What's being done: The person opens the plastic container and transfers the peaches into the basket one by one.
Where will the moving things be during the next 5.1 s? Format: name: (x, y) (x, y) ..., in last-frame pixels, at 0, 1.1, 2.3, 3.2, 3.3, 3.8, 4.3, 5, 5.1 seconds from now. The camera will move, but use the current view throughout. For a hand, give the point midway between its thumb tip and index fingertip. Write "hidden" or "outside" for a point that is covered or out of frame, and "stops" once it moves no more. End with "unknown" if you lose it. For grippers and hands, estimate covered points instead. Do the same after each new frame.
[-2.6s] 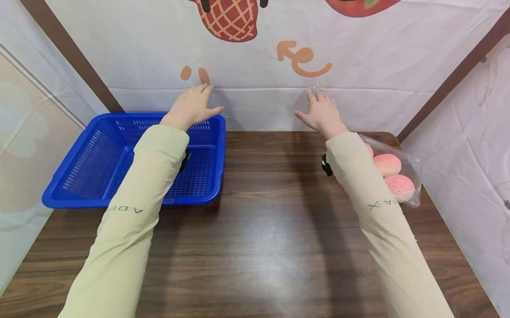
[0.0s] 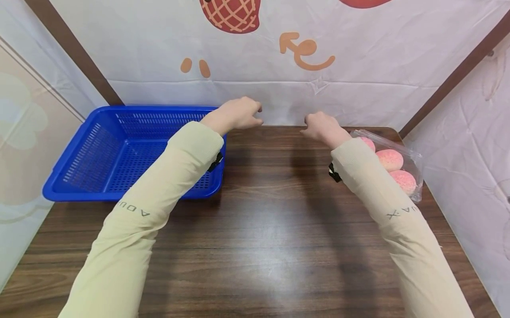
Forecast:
left hand: (252, 116) (265, 124) (275, 129) (282, 128) (282, 129) (288, 131) (290, 133) (302, 135) (303, 136)
right hand: (294, 129) (303, 130) (317, 130) (331, 131) (333, 131) (340, 131) (351, 132) (366, 135) (368, 135)

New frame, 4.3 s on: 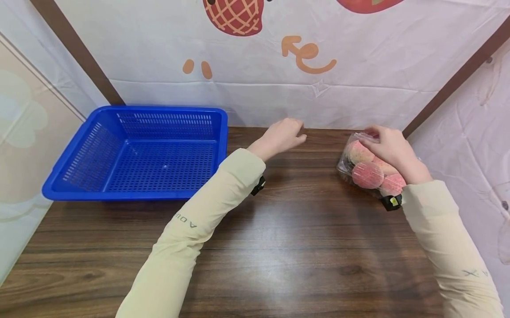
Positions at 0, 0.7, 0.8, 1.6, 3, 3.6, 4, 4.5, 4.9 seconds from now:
left hand: (292, 136) (303, 138) (304, 138) (314, 141) (319, 149) (322, 152) (323, 152) stops
right hand: (351, 135) (366, 138) (368, 139) (381, 143) (406, 157) (414, 163) (416, 166) (419, 172) (417, 178)

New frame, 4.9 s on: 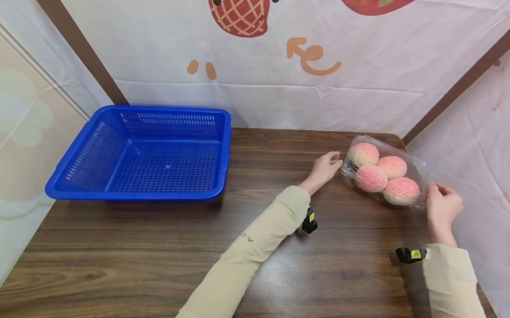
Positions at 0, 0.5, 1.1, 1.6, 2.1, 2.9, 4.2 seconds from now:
clear plastic container of peaches: (383, 172) (383, 172) (383, 173) (383, 172) (379, 171) (372, 166) (362, 168)
left hand: (330, 157) (333, 160) (337, 162) (334, 163) (331, 162) (324, 160) (315, 163)
right hand: (424, 183) (419, 187) (418, 190) (415, 188) (410, 186) (404, 181) (395, 178)

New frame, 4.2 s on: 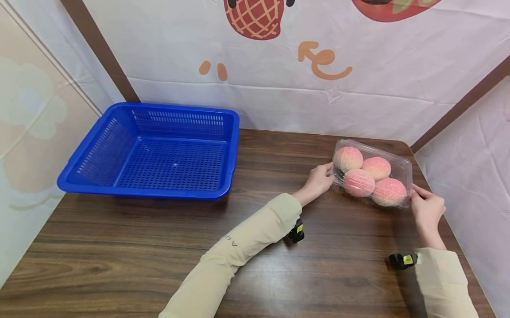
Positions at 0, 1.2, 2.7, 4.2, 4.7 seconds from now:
clear plastic container of peaches: (371, 174) (363, 176) (351, 177) (337, 176) (334, 176)
left hand: (323, 168) (313, 172) (302, 177) (290, 180) (287, 181)
right hand: (404, 186) (395, 186) (382, 183) (368, 180) (364, 180)

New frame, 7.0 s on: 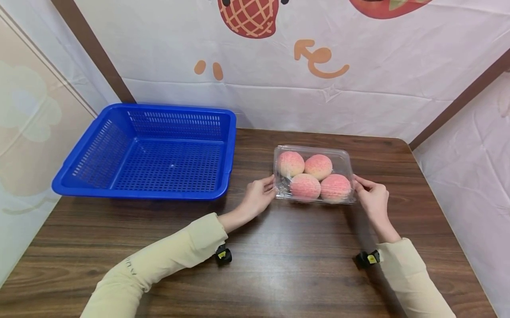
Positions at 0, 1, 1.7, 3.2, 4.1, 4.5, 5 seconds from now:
right hand: (344, 178) (338, 178) (340, 182) (342, 197) (339, 197) (338, 192) (338, 185)

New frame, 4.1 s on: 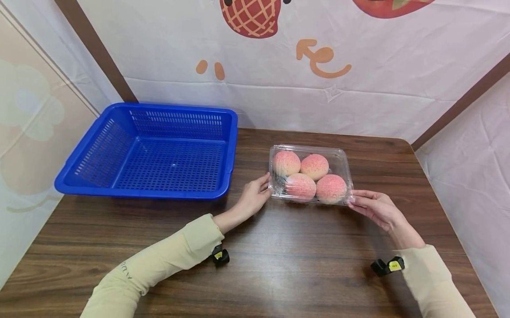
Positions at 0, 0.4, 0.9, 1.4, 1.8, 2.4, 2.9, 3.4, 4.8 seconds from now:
right hand: (340, 197) (339, 192) (340, 185) stops

